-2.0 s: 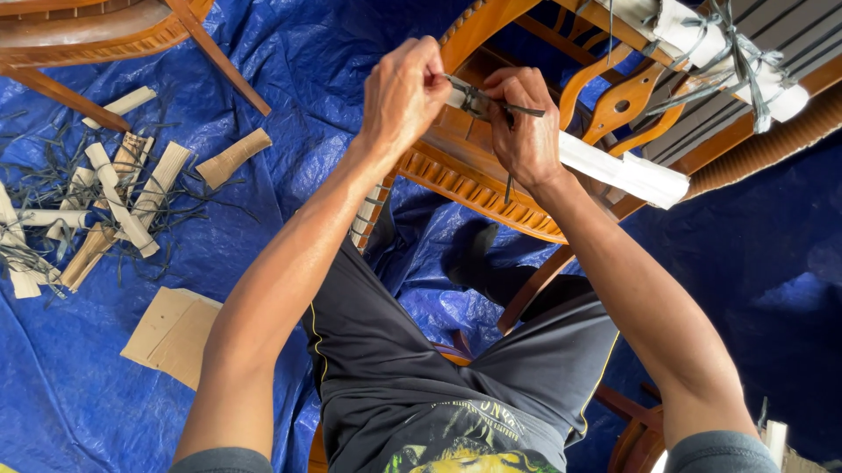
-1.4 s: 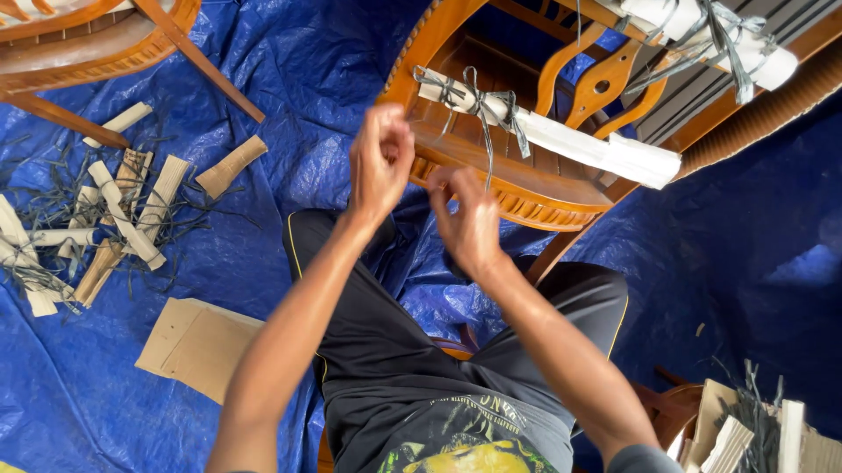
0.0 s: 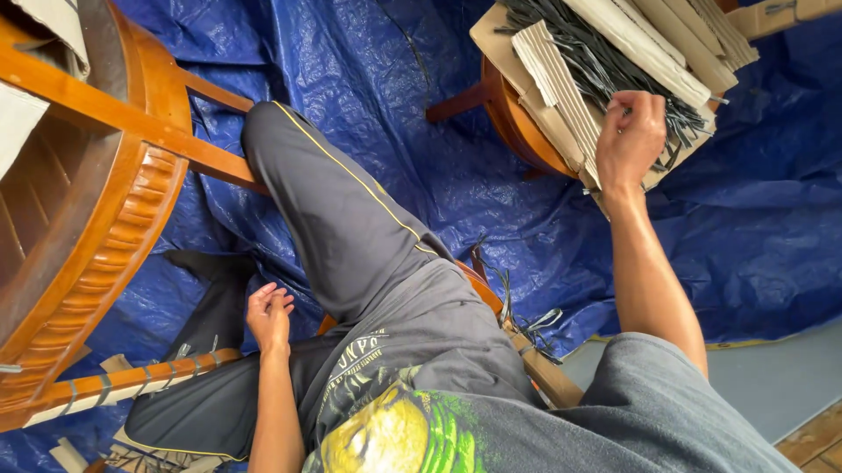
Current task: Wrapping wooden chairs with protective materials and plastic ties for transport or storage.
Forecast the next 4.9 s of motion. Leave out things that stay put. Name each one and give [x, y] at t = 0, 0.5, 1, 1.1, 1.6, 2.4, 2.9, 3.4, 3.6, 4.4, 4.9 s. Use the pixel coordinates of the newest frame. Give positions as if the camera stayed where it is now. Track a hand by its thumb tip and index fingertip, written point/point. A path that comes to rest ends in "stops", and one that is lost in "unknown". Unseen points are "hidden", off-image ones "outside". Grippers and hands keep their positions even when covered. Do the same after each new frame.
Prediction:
dark gray plastic tie: hidden hidden [664, 36] [670, 23] [271, 184] [190, 212] [212, 193] [298, 143] [291, 145] [143, 135] [137, 137]
long white cardboard strip: [16, 125] [16, 125] [16, 125] [16, 125] [16, 125] [16, 125] [16, 125] [0, 144] [31, 128] [53, 135] [43, 135]
left hand: [279, 293]/[274, 283] [287, 299]/[283, 291] [281, 299]/[276, 292] [278, 296]/[274, 288] [259, 211]/[287, 198] [200, 262]/[211, 260] [127, 268]/[97, 247] outside [49, 72]/outside [80, 86]/[27, 52] [48, 57]/outside
right hand: [614, 104]/[615, 101] [618, 111]/[623, 108] [682, 101]/[678, 103] [668, 99]/[664, 103] [318, 228]/[318, 228] [190, 207]/[191, 218] [211, 89]/[203, 91] [268, 74]/[262, 76] [248, 88]/[249, 91] [73, 63]/[81, 81] [51, 32]/[72, 73]

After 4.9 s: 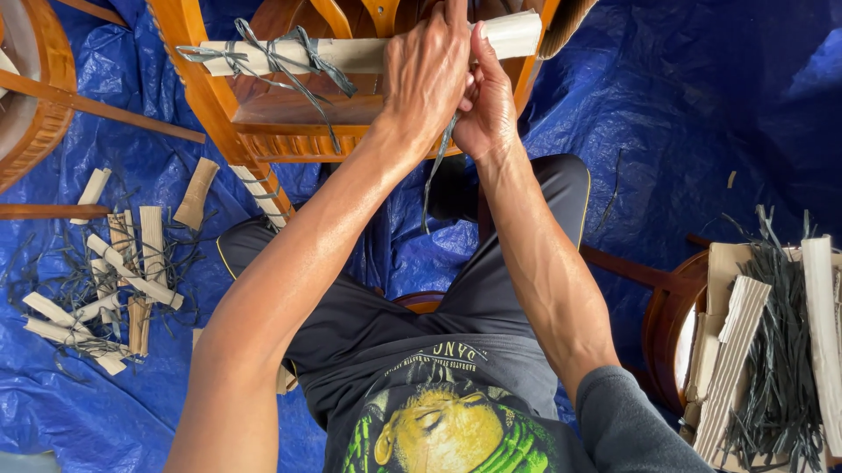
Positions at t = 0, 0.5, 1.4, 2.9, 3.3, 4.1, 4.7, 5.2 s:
dark gray plastic tie: [454, 118] [453, 120] [457, 93] [450, 20] [469, 32] [451, 52] [457, 84] [447, 54]
long white cardboard strip: [371, 55] [369, 56] [361, 55] [361, 61] [364, 58] [356, 61] [355, 59] [347, 64]
left hand: [461, 36]/outside [459, 28]/[456, 5] [451, 38]/[448, 21] [444, 53]/[450, 33] [448, 40]/[449, 14] [436, 28]/outside [457, 56]/[449, 49] [451, 79]/[450, 81]
right hand: [488, 30]/[466, 56] [480, 40]/[460, 60] [469, 42]/[444, 59] unknown

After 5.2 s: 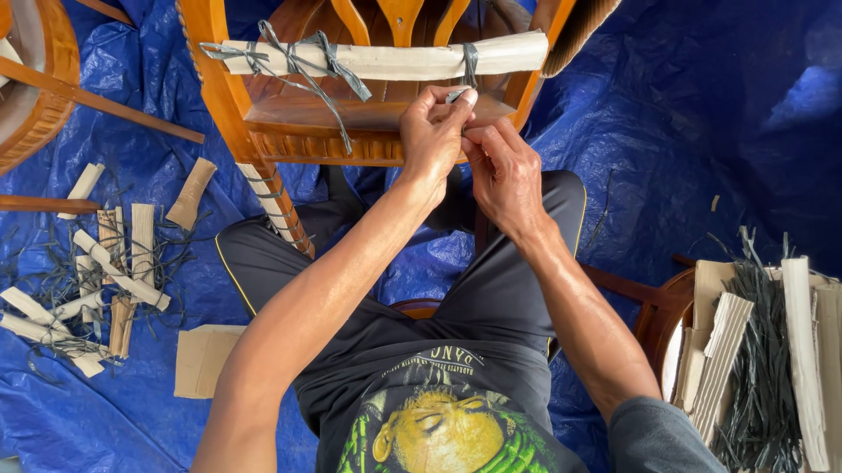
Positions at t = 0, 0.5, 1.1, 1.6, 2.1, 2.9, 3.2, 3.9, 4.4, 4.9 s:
dark gray plastic tie: [470, 68] [469, 67] [478, 71] [476, 49] [482, 59] [482, 63] [480, 60] [483, 65] [467, 65] [486, 48]
left hand: [470, 93]/[468, 95] [464, 99]/[459, 96] [466, 123]/[466, 128] [478, 64]/[467, 68] [484, 66]/[472, 47] [474, 72]/[475, 35] [474, 68]/[475, 41] [469, 105]/[464, 107] [466, 109]/[459, 117] [471, 57]/[465, 52]
right hand: [467, 137]/[472, 134] [480, 61]/[471, 47] [492, 1]/[492, 2] [484, 49]/[483, 53] [485, 54]/[492, 72] [490, 76]/[480, 65] [491, 73]/[491, 61] [496, 19]/[506, 17] [475, 91]/[479, 78] [478, 91]/[482, 83]

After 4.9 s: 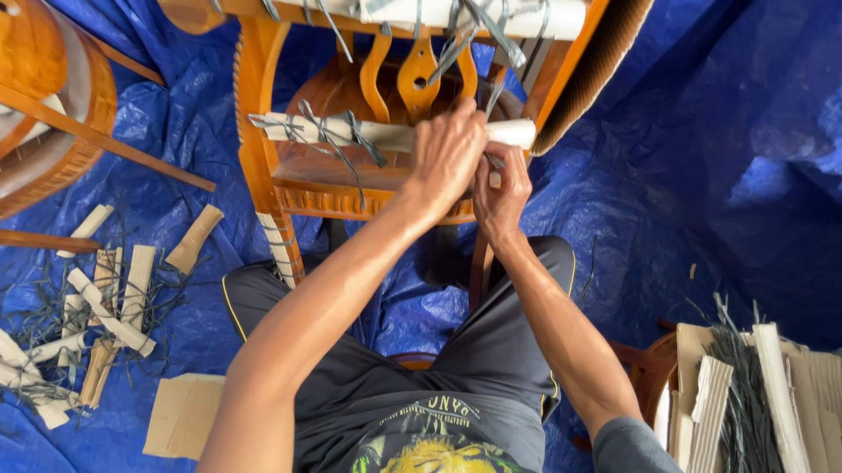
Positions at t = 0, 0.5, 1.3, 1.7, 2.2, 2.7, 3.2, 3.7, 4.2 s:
dark gray plastic tie: [488, 121] [494, 138] [506, 151] [502, 156] [491, 153] [493, 155] [497, 153] [487, 145] [485, 147]
left hand: [475, 127]/[469, 123] [479, 140]/[483, 134] [488, 146]/[493, 137] [488, 147]/[490, 141] [486, 148]/[489, 139] [484, 160]/[486, 156] [486, 154]/[486, 146] [470, 148]/[476, 138] [343, 305]/[340, 294]
right hand: [480, 156]/[485, 150] [486, 156]/[492, 154] [505, 149]/[509, 154] [503, 151]/[507, 158] [484, 161]/[488, 156] [496, 164]/[494, 164] [494, 167]/[491, 170] [490, 190]/[488, 194] [419, 293]/[423, 296]

